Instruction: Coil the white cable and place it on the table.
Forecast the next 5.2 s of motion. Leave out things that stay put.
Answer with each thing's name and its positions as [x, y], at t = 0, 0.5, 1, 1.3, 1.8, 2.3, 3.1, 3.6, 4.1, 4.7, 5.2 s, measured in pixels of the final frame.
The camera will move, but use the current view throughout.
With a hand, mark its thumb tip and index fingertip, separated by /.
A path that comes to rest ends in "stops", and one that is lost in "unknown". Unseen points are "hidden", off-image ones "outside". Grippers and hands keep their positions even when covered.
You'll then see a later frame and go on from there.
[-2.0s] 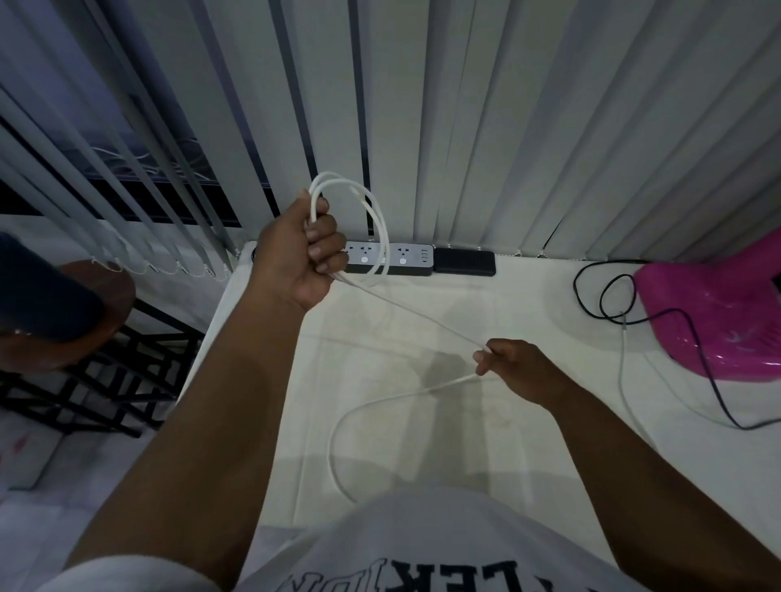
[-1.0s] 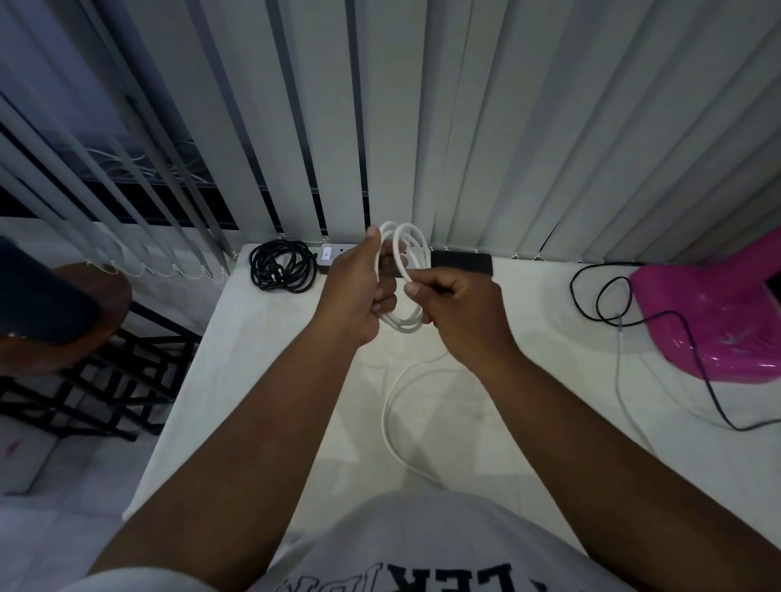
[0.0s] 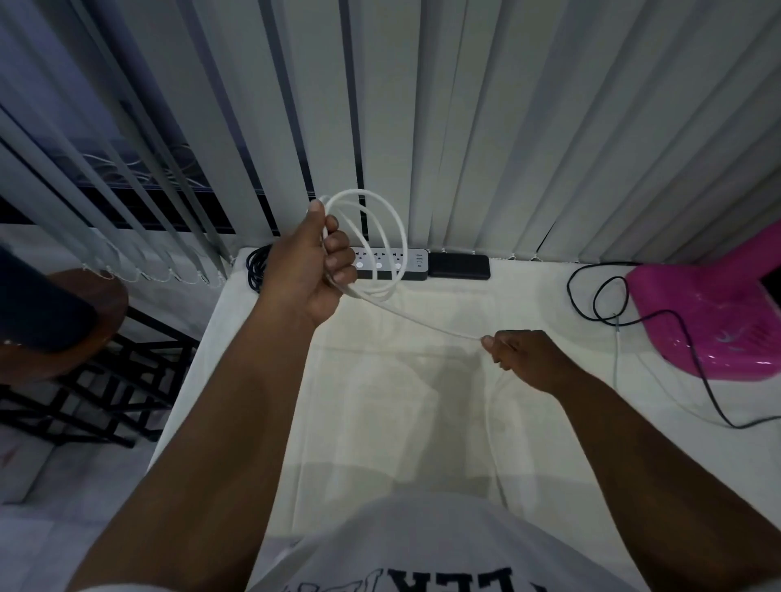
white cable: [370, 259] [414, 292] [412, 284] [394, 275] [421, 290] [419, 287] [397, 283] [410, 290] [368, 247] [424, 290] [423, 298]
left hand: [319, 202]/[333, 225] [387, 240]/[401, 264] [406, 252]/[418, 267] [389, 246]/[402, 260] [386, 239]/[394, 270] [368, 234]/[377, 268] [365, 238]/[365, 265] [403, 243]/[411, 269] [321, 198]/[331, 232] [409, 244]/[405, 276] [414, 246]/[420, 265]
right hand: [482, 335]/[499, 365] [490, 267]/[480, 271] [410, 274]/[420, 283] [413, 287]/[433, 303] [450, 262]/[438, 268] [436, 267]/[415, 292] [511, 273]/[496, 278] [397, 286]/[404, 285] [451, 360]/[465, 398] [487, 255]/[480, 255] [407, 273]/[432, 270]

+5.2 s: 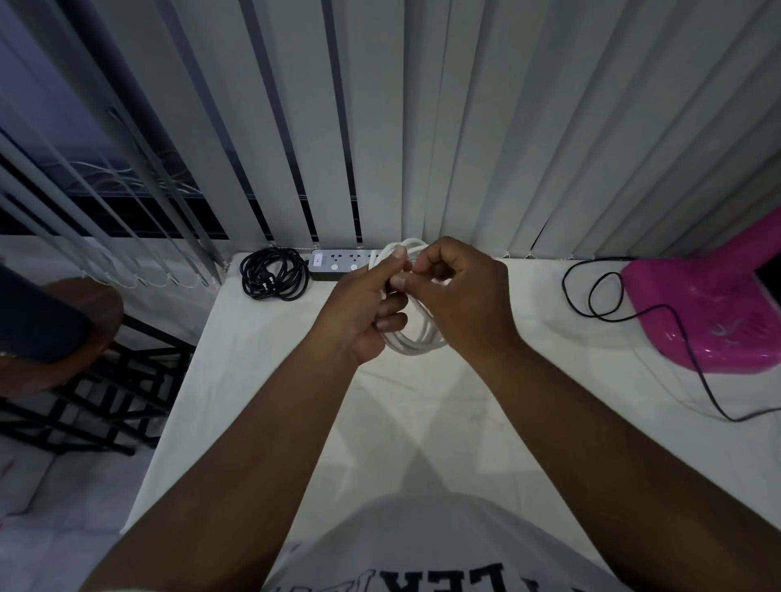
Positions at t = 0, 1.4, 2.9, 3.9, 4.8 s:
white cable: [412, 300] [415, 286] [434, 274] [419, 272] [456, 243]
left hand: [403, 249]/[409, 268] [377, 267]/[352, 269] [397, 277]/[402, 272] [389, 264]/[384, 266] [420, 306]/[426, 300]
right hand: [396, 277]/[421, 272] [447, 255]/[431, 245] [471, 250]/[459, 249] [457, 247]/[445, 241] [504, 240]/[492, 234]

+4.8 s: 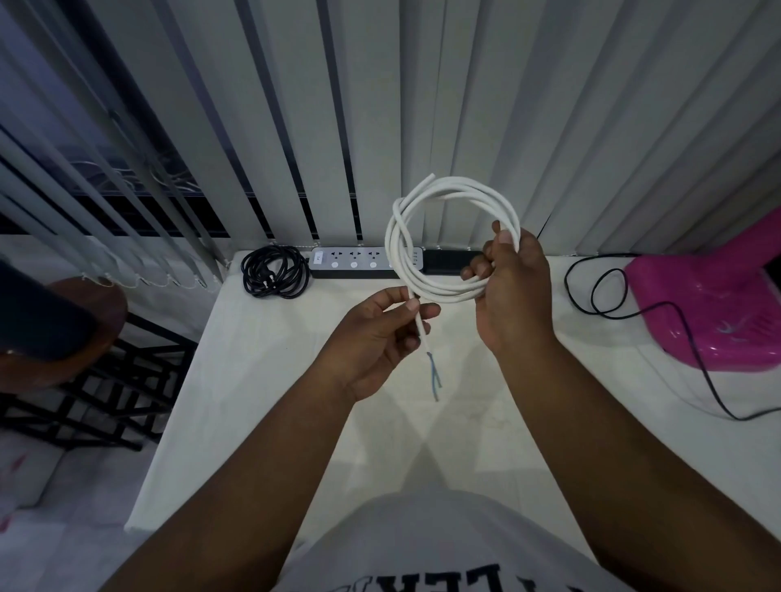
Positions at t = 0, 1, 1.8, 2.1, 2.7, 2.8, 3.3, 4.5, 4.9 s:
white cable: [451, 240] [427, 254] [403, 236] [402, 250] [398, 248] [401, 249] [402, 247] [450, 326] [484, 336]
left hand: [416, 304]/[421, 298] [424, 290]/[425, 269] [396, 275]/[389, 256] [399, 276]/[396, 246] [396, 270]/[392, 260] [393, 271]/[392, 257] [390, 265]/[397, 249] [408, 329]/[425, 313] [460, 326]/[454, 311]
right hand: [500, 237]/[488, 231] [453, 247]/[462, 233] [431, 281]/[431, 269] [432, 279]/[435, 265] [430, 276]/[430, 275] [430, 275]/[435, 270] [430, 270]/[433, 240] [482, 299]/[482, 266] [523, 324]/[516, 305]

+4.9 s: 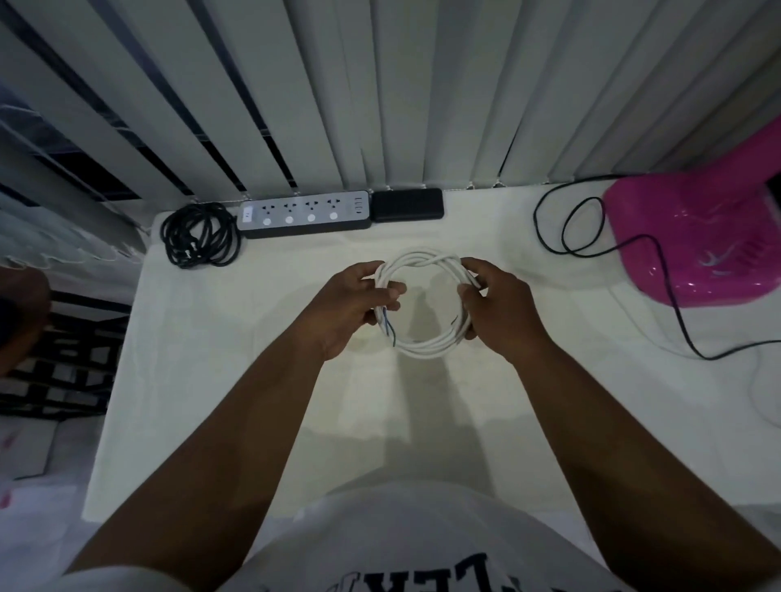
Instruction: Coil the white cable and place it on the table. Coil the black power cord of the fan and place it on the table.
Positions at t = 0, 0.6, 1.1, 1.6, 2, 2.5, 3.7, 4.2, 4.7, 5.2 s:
white cable: [426, 303] [471, 231] [479, 210] stops
black fan power cord: [613, 248] [613, 248] [613, 248] [613, 248] [613, 248] [613, 248] [564, 322] [572, 296] [529, 268] [478, 288]
left hand: [396, 294]/[393, 274] [446, 230]/[444, 221] [452, 220]/[440, 202] [471, 241]/[447, 207] [520, 268]/[505, 232] [675, 359]/[696, 340] [601, 210]/[644, 249] [513, 235]/[540, 251] [526, 264]/[543, 287] [430, 216]/[463, 240]
right hand: [470, 284]/[464, 261] [499, 244]/[497, 226] [499, 233]/[511, 217] [489, 251]/[510, 222] [545, 290]/[567, 261] outside [590, 415]/[589, 432] [689, 353]/[652, 352] [524, 332]/[536, 353] [538, 393]/[541, 419]

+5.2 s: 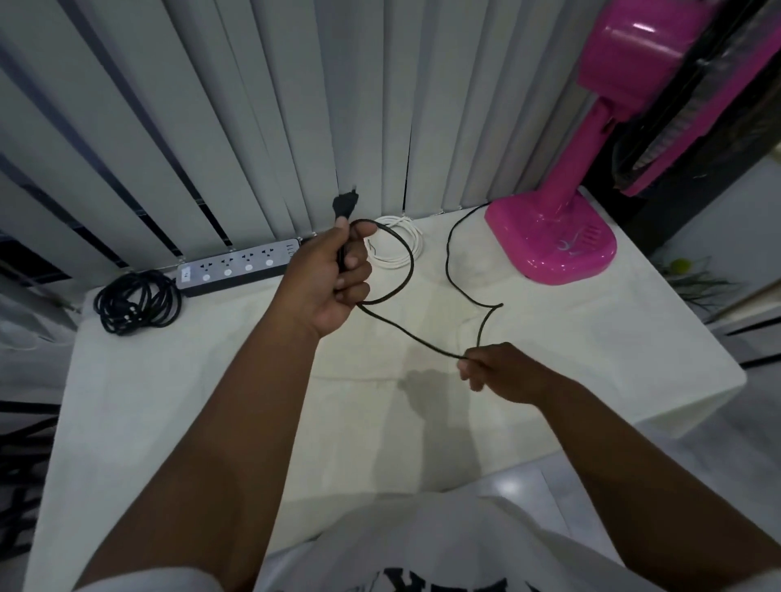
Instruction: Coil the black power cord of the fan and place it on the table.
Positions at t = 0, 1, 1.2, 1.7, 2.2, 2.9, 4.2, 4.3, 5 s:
black fan power cord: [403, 293] [405, 275] [393, 264] [349, 282] [391, 291] [410, 270] [426, 246] stops
left hand: [345, 222]/[371, 233] [403, 227]/[414, 252] [387, 204]/[401, 230] [382, 198]/[409, 212] [421, 226]/[438, 237] [427, 208]/[438, 213] [444, 208]/[438, 209] [444, 203]/[439, 203] [432, 205]/[426, 208]
right hand: [463, 358]/[471, 379] [428, 296]/[431, 317] [469, 305]/[467, 329] [483, 283]/[494, 301] [461, 228]/[453, 235] [461, 240]/[467, 232] [462, 212]/[462, 218] [463, 218]/[460, 224] [465, 225]/[463, 230]

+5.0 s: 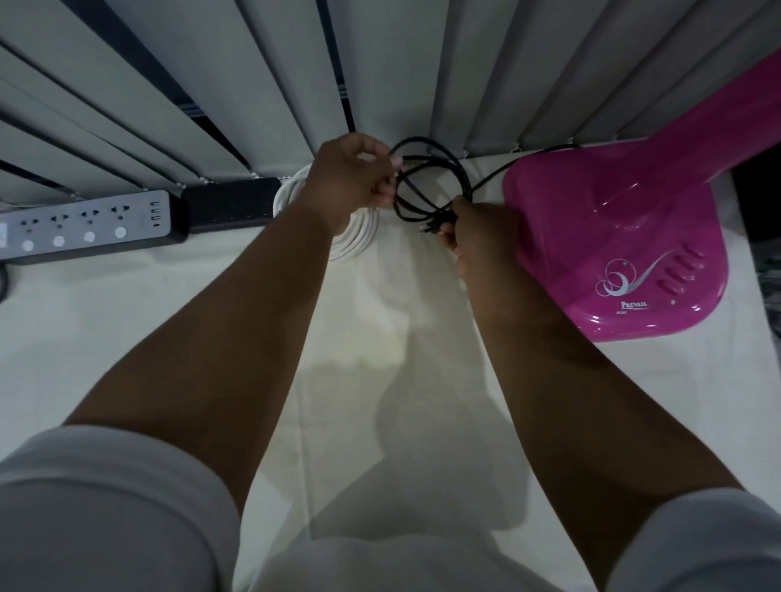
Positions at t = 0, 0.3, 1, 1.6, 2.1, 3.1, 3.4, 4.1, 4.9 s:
left hand: [396, 165]/[386, 167] [380, 159]/[377, 162] [384, 176]/[388, 175] [384, 190]/[389, 179] [401, 202]/[405, 156] [395, 226]/[398, 192] [395, 218]/[400, 214] [385, 206]/[396, 200] [384, 230]/[386, 179]
right hand: [457, 202]/[447, 217] [456, 197]/[447, 214] [473, 187]/[463, 199] [459, 199]/[449, 210] [445, 203]/[462, 206] [458, 176]/[460, 183] [446, 183]/[457, 194] [442, 195]/[460, 191] [432, 238]/[455, 191]

